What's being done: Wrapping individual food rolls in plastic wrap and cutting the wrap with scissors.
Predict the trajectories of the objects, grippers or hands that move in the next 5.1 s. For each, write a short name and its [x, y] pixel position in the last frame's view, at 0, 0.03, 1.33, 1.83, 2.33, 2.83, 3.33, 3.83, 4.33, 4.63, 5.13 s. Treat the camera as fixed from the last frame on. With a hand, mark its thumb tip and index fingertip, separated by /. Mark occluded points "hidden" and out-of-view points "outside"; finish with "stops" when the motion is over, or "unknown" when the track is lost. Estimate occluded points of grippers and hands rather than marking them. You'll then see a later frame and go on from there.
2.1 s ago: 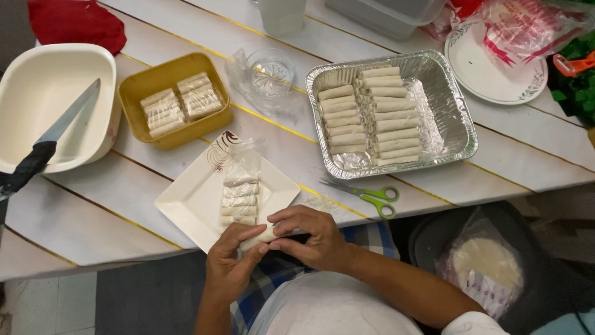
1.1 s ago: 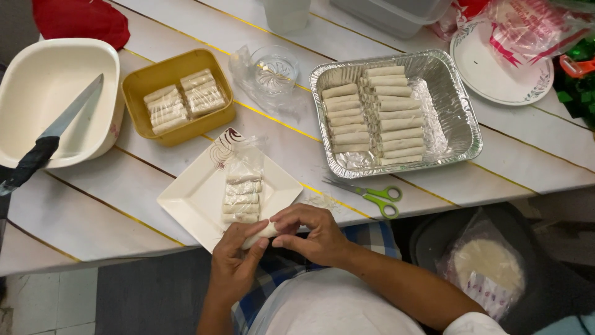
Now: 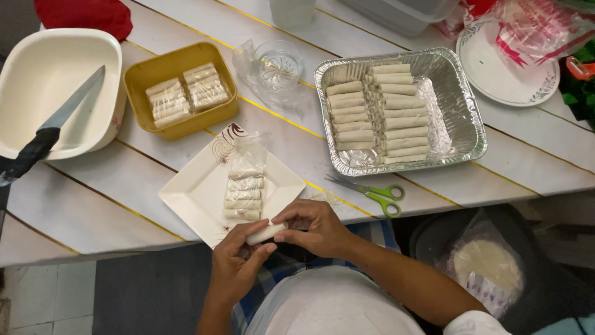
left hand: [271, 244]/[268, 223] [271, 244]/[269, 225] [270, 243]/[265, 227] [278, 244]/[272, 229] [281, 237]/[272, 228] [278, 237]/[268, 228] [283, 239]/[275, 230] [284, 239]/[275, 228] [281, 237]/[275, 228] [281, 240]/[273, 229] [282, 241]/[275, 229]
right hand: [277, 238]/[273, 222] [277, 238]/[273, 222] [277, 230]/[270, 226] [279, 228]/[269, 231] [277, 225]/[272, 223] [280, 246]/[279, 235] [278, 242]/[278, 236] [279, 243]/[281, 237] [278, 238]/[278, 236] [279, 238]/[277, 234] [280, 251]/[277, 227]

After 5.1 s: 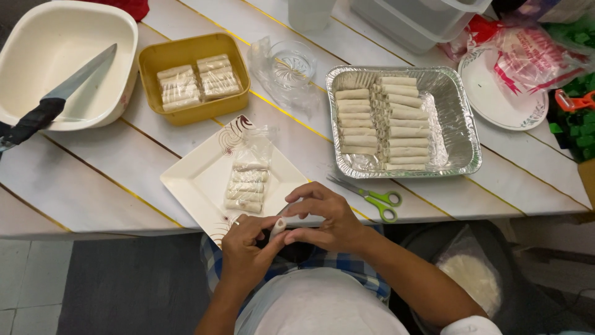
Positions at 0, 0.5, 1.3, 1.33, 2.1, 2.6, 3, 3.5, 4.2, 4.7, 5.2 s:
white spring roll: [279, 227] [281, 228] [276, 225] [277, 224] [287, 221] [287, 223] [285, 226] [281, 225] [235, 170] [212, 171] [243, 154]
left hand: [288, 231]/[281, 219] [287, 235]/[286, 221] [270, 228]/[268, 215] [273, 230]/[270, 215] [289, 227]/[288, 214] [291, 229]/[290, 213] [289, 230]/[292, 212] [286, 231]/[288, 214] [240, 179]/[239, 167] [218, 178]/[218, 167] [245, 161]/[244, 152]
right hand: [287, 239]/[286, 216] [288, 227]/[283, 215] [290, 231]/[289, 214] [290, 231]/[289, 214] [305, 224]/[310, 212] [304, 223]/[306, 218] [301, 224]/[301, 221] [297, 226]/[299, 217] [278, 162]/[288, 139] [251, 130]/[248, 114] [266, 139]/[268, 123]

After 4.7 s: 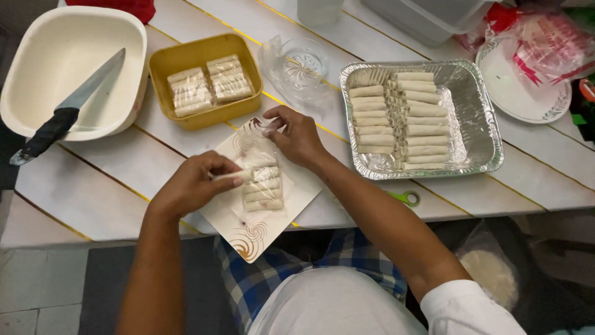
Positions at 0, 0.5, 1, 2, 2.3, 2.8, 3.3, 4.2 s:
white spring roll: [234, 177] [263, 157] [265, 160] [265, 160] [266, 161] [266, 161] [268, 158] [322, 214]
left hand: [241, 184]/[240, 172] [266, 165]/[264, 155] [263, 163]/[265, 158] [263, 165]/[265, 158] [264, 164]/[266, 158] [266, 164]/[267, 158] [272, 163]/[272, 154] [314, 216]/[322, 208]
right hand: [270, 133]/[266, 116] [286, 142]/[288, 125] [305, 166]/[305, 152] [309, 173]/[309, 159] [309, 173]/[310, 159] [326, 192]/[327, 177] [370, 206]/[374, 193] [337, 222]/[341, 207]

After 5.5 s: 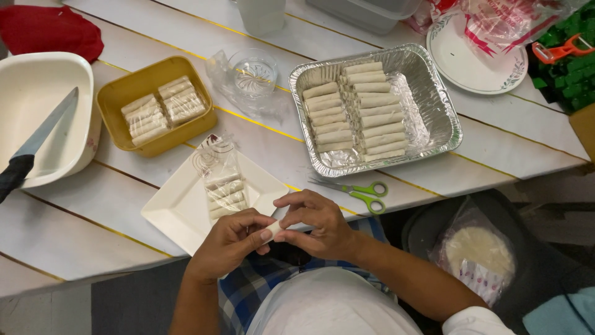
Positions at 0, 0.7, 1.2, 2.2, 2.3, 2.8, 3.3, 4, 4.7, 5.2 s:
white spring roll: [266, 233] [262, 239] [217, 181] [219, 170] [219, 171] [221, 175] [222, 175] stops
left hand: [271, 232]/[280, 226] [270, 245]/[274, 236] [221, 187]/[216, 177] [217, 168]/[218, 162] [216, 172]/[219, 165] [219, 176]/[221, 170] [221, 180]/[224, 172] [224, 182]/[224, 171] [222, 179]/[227, 172] [227, 180]/[228, 172]
right hand: [277, 236]/[279, 227] [275, 242]/[277, 236] [251, 228]/[252, 216] [244, 231]/[244, 218] [244, 231]/[244, 218] [235, 224]/[238, 203] [233, 219]/[237, 201] [248, 224]/[249, 206] [359, 198]/[363, 187] [369, 197]/[368, 188]

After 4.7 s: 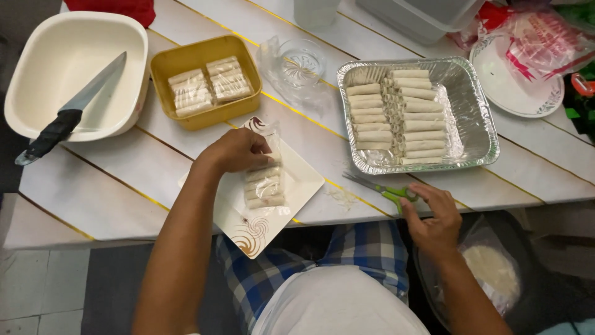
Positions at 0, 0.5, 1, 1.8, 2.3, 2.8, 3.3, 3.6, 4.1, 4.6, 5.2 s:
white spring roll: [266, 160] [268, 159] [269, 158] [276, 176] [312, 196] [332, 199] [334, 199] [334, 199] [338, 200] [339, 198] [341, 197]
green-handled scissors: [385, 192] [385, 191] [384, 191] [385, 197] [383, 212] [356, 235] [346, 235] [347, 235] [348, 236] [354, 233] [349, 234]
left hand: [266, 162]/[268, 156] [270, 164]/[270, 156] [271, 168]/[269, 157] [287, 182]/[283, 167] [323, 204]/[322, 187] [342, 206]/[341, 191] [346, 206]/[345, 191] [345, 206]/[344, 191] [348, 207]/[346, 194] [349, 203]/[347, 189] [349, 201]/[349, 190]
right hand: [402, 198]/[408, 187] [408, 199]/[408, 190] [408, 207]/[407, 193] [412, 213]/[410, 196] [400, 242]/[399, 214] [377, 265]/[361, 240] [369, 267]/[353, 240] [366, 264]/[352, 241] stops

